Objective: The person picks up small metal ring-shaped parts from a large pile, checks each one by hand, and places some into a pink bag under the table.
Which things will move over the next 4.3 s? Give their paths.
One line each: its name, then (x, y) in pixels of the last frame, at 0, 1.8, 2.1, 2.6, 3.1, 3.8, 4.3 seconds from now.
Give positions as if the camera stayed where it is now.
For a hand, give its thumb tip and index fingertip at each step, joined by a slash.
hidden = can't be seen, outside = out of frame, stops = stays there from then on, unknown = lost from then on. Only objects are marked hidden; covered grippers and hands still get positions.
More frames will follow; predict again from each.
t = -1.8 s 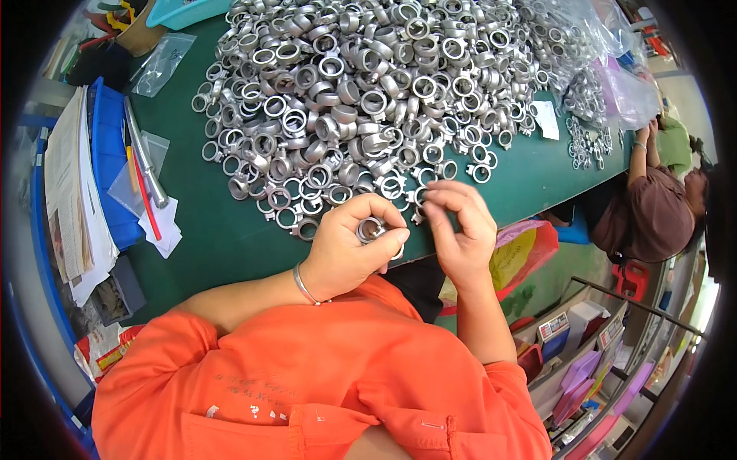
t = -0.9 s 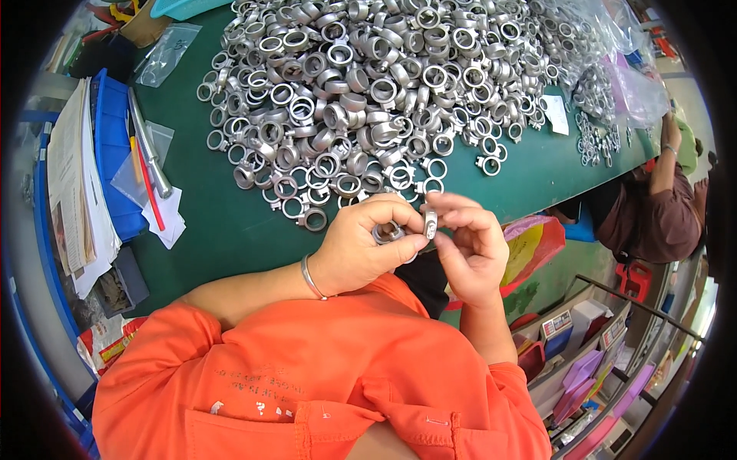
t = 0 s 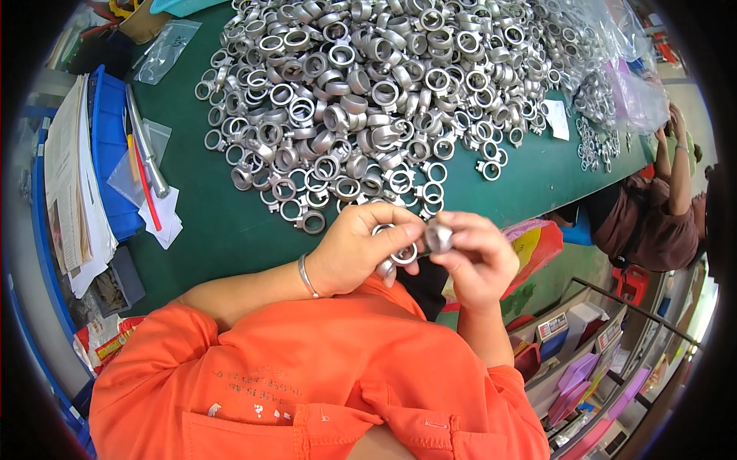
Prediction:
bunch of silver metal rings: (394, 247) (390, 247) (387, 241) (385, 238) (384, 239) (385, 237) (381, 232)
silver metal ring: (436, 172) (448, 240) (438, 235) (433, 233) (439, 230) (432, 231) (458, 196)
left hand: (414, 224)/(424, 236) (421, 252)/(422, 241) (419, 244)/(424, 233) (419, 242)/(421, 233) (415, 242)/(418, 236) (419, 238)/(421, 234) (413, 234)/(416, 230)
right hand: (432, 255)/(450, 236) (452, 258)/(463, 223) (436, 251)/(438, 239) (431, 249)/(433, 237) (450, 240)/(443, 230) (423, 247)/(432, 237) (449, 210)/(459, 206)

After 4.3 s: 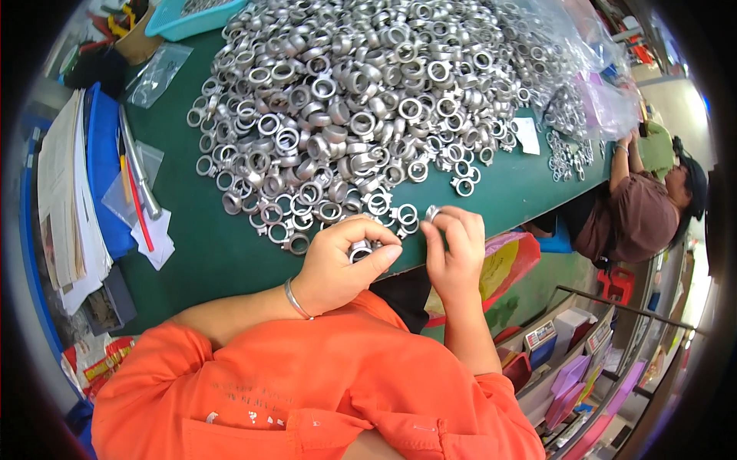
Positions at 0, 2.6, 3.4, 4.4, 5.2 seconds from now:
right hand: (425, 227)/(434, 222) (464, 172)/(469, 162) (403, 250)/(406, 236) (431, 228)/(430, 221) (432, 197)/(433, 176)

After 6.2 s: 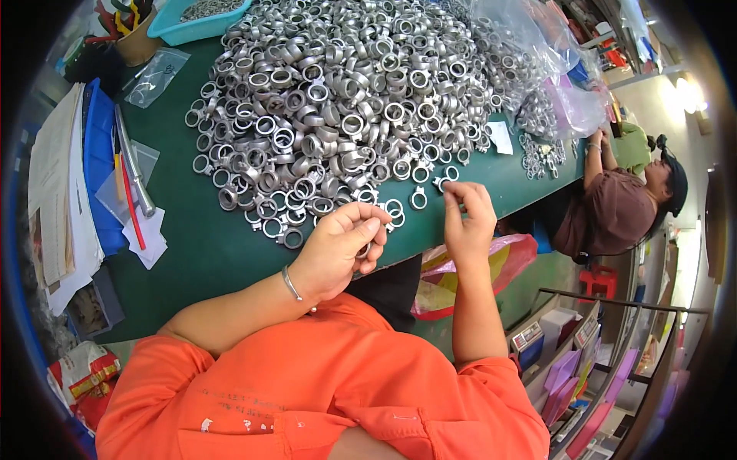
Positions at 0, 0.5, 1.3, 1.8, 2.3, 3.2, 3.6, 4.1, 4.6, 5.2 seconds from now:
bunch of silver metal rings: (363, 247) (353, 231) (353, 239) (353, 239) (353, 240) (358, 247) (352, 227) stops
silver metal ring: (420, 174) (408, 212) (402, 232) (399, 232) (398, 235) hidden hidden hidden hidden hidden
silver metal ring: (402, 169) (402, 169) (402, 169) (402, 169) (402, 169) (402, 169) (394, 199) (390, 218) (396, 217) hidden
silver metal ring: hidden hidden hidden hidden hidden hidden hidden hidden (395, 169) (395, 194)
left hand: (377, 222)/(386, 221) (383, 233)/(385, 225) (387, 238)/(387, 233) (385, 238)/(389, 231) (385, 239)/(387, 233) (369, 213)/(383, 223) (376, 218)/(380, 221) (382, 231)/(383, 222) (374, 218)/(381, 219) (383, 232)/(384, 232)
right hand: (444, 194)/(447, 187) (407, 212)/(406, 213) (418, 229)/(407, 213) (414, 222)/(395, 216) (410, 224)/(396, 221) (403, 191)/(406, 183) (399, 209)/(401, 203) (397, 223)/(390, 198) (394, 234)/(405, 215) (405, 209)/(409, 203)

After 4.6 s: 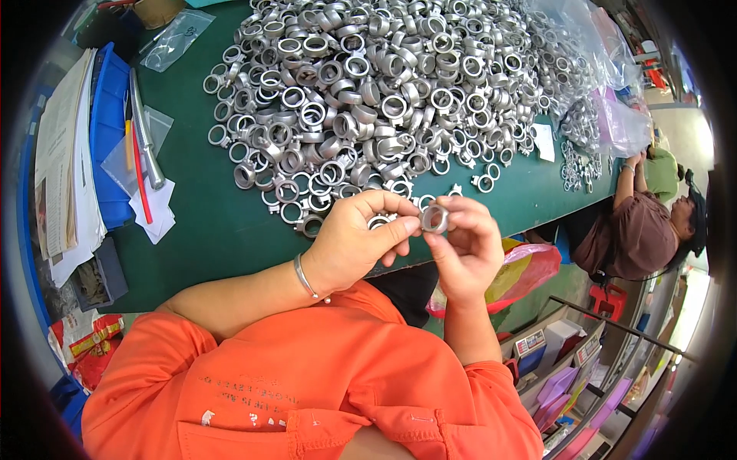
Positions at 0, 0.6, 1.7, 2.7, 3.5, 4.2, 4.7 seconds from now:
bunch of silver metal rings: (380, 222) (383, 227) (394, 246) (387, 226) (391, 244) (388, 228) (390, 230)
silver metal ring: (440, 164) (436, 191) (428, 227) hidden hidden hidden hidden
silver metal ring: hidden hidden hidden hidden hidden (437, 199) (426, 220)
left hand: (409, 216)/(416, 216) (417, 233)/(418, 232) (404, 206)/(425, 222) (412, 233)/(415, 222) (409, 218)/(419, 216) (416, 224)/(415, 219) (415, 234)/(413, 222)
right hand: (429, 236)/(445, 218) (442, 207)/(447, 201) (444, 238)/(442, 235) (431, 210)/(431, 194) (436, 238)/(456, 220) (435, 213)/(439, 207) (438, 212)/(429, 196)

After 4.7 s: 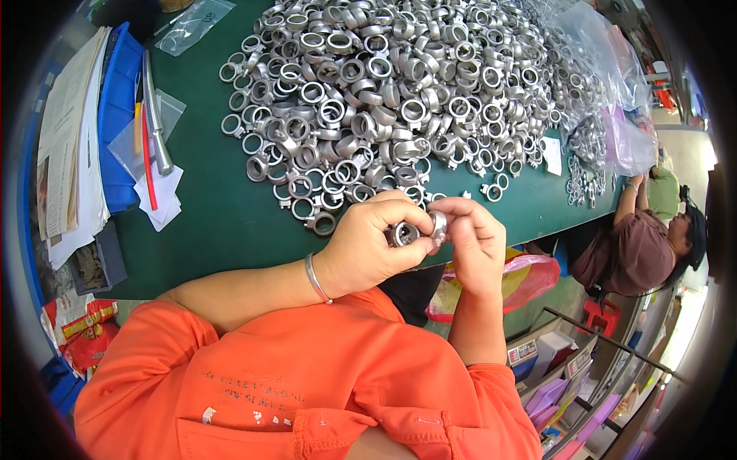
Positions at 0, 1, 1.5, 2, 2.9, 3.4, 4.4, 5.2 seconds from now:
bunch of silver metal rings: (402, 233) (402, 245) (394, 236) (383, 227) (500, 286) hidden hidden hidden
silver metal ring: (465, 197) (465, 197) (465, 197) (465, 197) (465, 197) (465, 197) (439, 241) (421, 237)
silver metal ring: hidden (436, 194) (445, 225) (452, 225) hidden hidden hidden hidden
left hand: (426, 239)/(425, 227) (433, 236)/(429, 238) (429, 241)/(431, 232) (416, 221)/(424, 196) (408, 230)/(429, 227) (396, 219)/(412, 210) (428, 257)/(433, 246) (421, 208)/(434, 219)
right hand: (450, 219)/(442, 203) (434, 209)/(439, 199) (440, 241)/(456, 226) (458, 239)/(460, 207) (519, 275)/(514, 272) (491, 259)/(485, 248) (439, 249)/(445, 249) (436, 257)/(447, 254)

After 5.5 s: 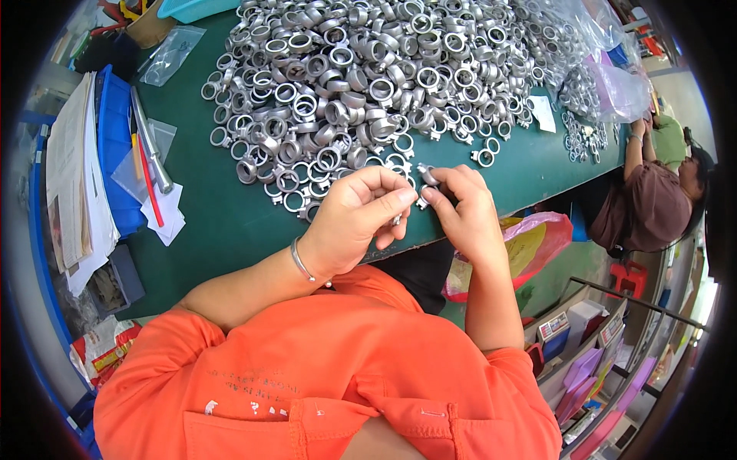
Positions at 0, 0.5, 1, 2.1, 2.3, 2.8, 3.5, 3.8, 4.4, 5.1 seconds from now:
silver metal ring: (396, 217) (383, 209) (381, 207) hidden hidden hidden hidden hidden hidden hidden
silver metal ring: (427, 176) (426, 200) (443, 202) hidden hidden hidden hidden hidden hidden hidden
silver metal ring: hidden hidden (426, 195) (446, 209) (435, 209) (432, 212) hidden hidden hidden hidden
silver metal ring: hidden hidden hidden hidden hidden hidden (403, 181) (422, 184) (426, 196) hidden
left hand: (405, 191)/(410, 196) (419, 212)/(420, 206) (415, 208)/(413, 196) (426, 227)/(426, 233) (420, 214)/(423, 218) (418, 218)/(418, 210) (375, 158)/(378, 164) (408, 194)/(409, 195) (415, 212)/(415, 205) (388, 170)/(397, 175)
right hand: (434, 191)/(435, 179) (421, 215)/(429, 206) (444, 215)/(462, 182) (447, 205)/(448, 193) (436, 212)/(446, 205) (438, 218)/(436, 194) (414, 183)/(419, 176) (429, 186)/(443, 180) (446, 191)/(450, 178) (419, 193)/(423, 183)

